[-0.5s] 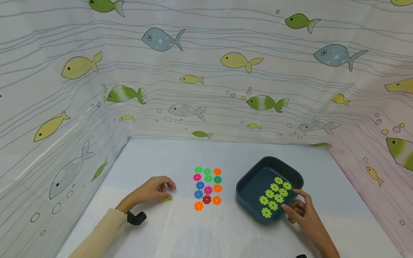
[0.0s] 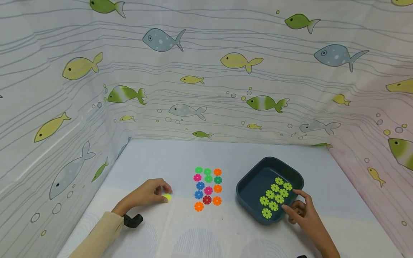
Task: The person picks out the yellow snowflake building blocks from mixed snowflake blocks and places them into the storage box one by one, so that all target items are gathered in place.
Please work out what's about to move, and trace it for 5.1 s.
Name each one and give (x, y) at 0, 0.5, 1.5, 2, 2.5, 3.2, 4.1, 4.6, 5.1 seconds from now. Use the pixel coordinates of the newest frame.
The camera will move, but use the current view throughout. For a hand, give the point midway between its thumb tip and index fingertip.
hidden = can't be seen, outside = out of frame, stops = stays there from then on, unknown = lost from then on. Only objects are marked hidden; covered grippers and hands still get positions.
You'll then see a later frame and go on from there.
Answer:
yellow snowflake block: (167, 198) (166, 198) (167, 197) (174, 193) (188, 187) (204, 183) (223, 179) (235, 180) (247, 183)
left hand: (164, 198) (163, 199) (166, 195) (174, 191) (185, 187) (201, 184) (220, 181) (232, 180) (245, 184)

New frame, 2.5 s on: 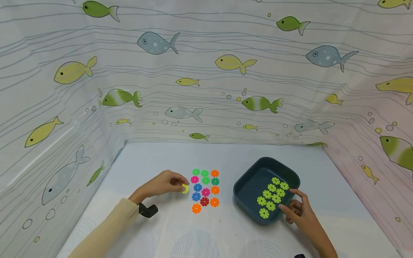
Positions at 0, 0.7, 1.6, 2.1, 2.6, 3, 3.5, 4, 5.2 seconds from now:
yellow snowflake block: (185, 189) (201, 185) (220, 180) (232, 181) (244, 183) (251, 190) (256, 194) (260, 199) (255, 206)
left hand: (182, 189) (198, 186) (217, 182) (229, 181) (241, 184) (249, 190) (254, 194) (257, 199) (253, 207)

